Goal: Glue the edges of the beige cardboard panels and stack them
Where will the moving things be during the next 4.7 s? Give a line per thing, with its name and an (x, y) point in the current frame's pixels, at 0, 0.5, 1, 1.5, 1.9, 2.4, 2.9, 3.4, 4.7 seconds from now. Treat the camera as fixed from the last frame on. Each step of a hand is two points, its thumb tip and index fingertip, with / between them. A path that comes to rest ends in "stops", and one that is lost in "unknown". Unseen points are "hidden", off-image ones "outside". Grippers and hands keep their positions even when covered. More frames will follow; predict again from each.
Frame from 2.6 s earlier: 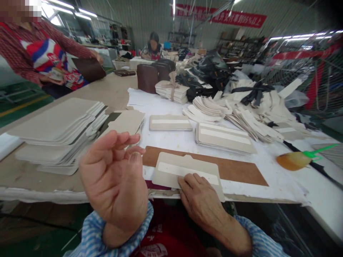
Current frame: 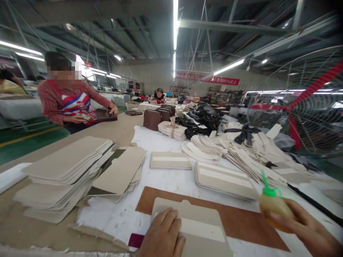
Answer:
glue bottle with green nozzle: hidden (210, 203) (182, 199) (179, 197) (177, 196) (185, 194) (176, 192) (186, 192) (199, 193)
left hand: (180, 237)/(181, 223) (185, 238)/(185, 226) (186, 238)/(184, 230) (186, 238)/(184, 229) (185, 238)/(184, 229) (185, 238)/(184, 226) stops

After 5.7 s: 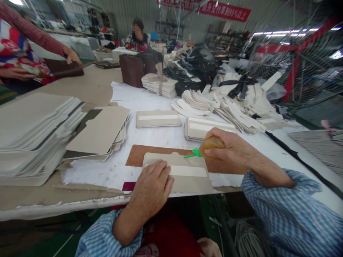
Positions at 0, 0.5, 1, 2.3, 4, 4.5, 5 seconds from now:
glue bottle with green nozzle: (211, 146) (232, 152) (240, 157) (270, 148) (266, 148) stops
white strip: hidden hidden hidden hidden (260, 123) (173, 157) (164, 179)
right hand: (207, 151)/(208, 146) (225, 154)/(228, 150) (232, 157)/(235, 150) (267, 149)/(276, 151) (265, 113)/(264, 118) (222, 162)/(213, 164) (211, 179)/(209, 184)

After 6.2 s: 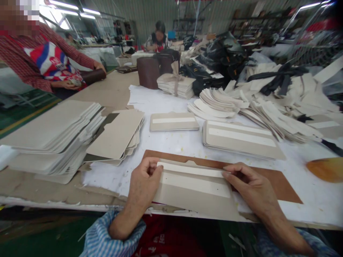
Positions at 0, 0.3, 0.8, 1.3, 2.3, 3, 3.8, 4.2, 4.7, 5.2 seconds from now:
beige cardboard panel: (193, 189) (193, 189) (193, 189) (193, 189) (193, 189) (193, 189) (193, 188) (189, 190) (237, 167) (240, 135)
white strip: (190, 170) (191, 169) (190, 169) (190, 169) (189, 167) (192, 167) (191, 169) (189, 169) (232, 143) (239, 128)
left hand: (160, 166)/(160, 164) (159, 165)/(161, 164) (159, 166)/(158, 157) (160, 166)/(161, 161) (161, 165)/(161, 163) (168, 172)/(168, 164) (168, 176)/(165, 170) (161, 186)/(153, 165) (190, 175)/(176, 144) (180, 163)/(173, 147)
right hand: (223, 172)/(223, 172) (222, 173)/(222, 173) (223, 174)/(222, 175) (223, 174)/(223, 175) (223, 171)/(221, 173) (248, 171)/(244, 169) (229, 180)/(224, 179) (222, 196)/(225, 179) (270, 166)/(277, 154) (268, 137)/(274, 131)

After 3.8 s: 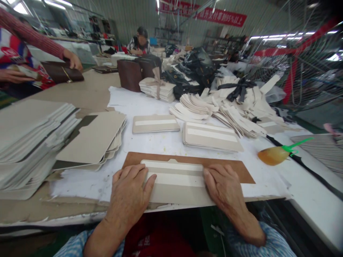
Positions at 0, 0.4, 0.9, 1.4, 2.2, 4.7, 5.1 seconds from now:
beige cardboard panel: (175, 183) (171, 185) (204, 158) (212, 135) (204, 134) (212, 135) (195, 135)
white strip: (173, 166) (171, 167) (204, 139) (213, 128) (203, 127) (212, 127) (194, 131)
left hand: (151, 175)/(148, 171) (144, 186)/(137, 167) (169, 169)/(157, 144) (162, 162)/(156, 148) (156, 167)/(155, 154) unknown
right hand: (205, 173)/(201, 173) (200, 187)/(202, 173) (232, 156)/(237, 147) (232, 135)/(236, 130) (229, 136)/(230, 130) (245, 134)/(238, 134) (188, 135)/(184, 132)

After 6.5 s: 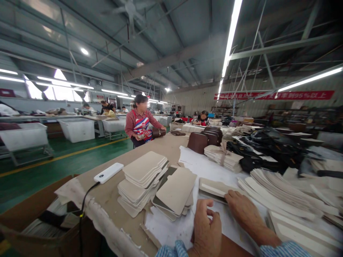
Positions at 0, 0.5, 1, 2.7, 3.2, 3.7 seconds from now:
beige cardboard panel: (221, 190) (229, 183) outside outside stops
left hand: (217, 215)/(215, 204) (208, 210)/(207, 198) (197, 207)/(189, 192) outside outside outside
right hand: (233, 201)/(227, 203) (244, 192)/(234, 186) outside unknown

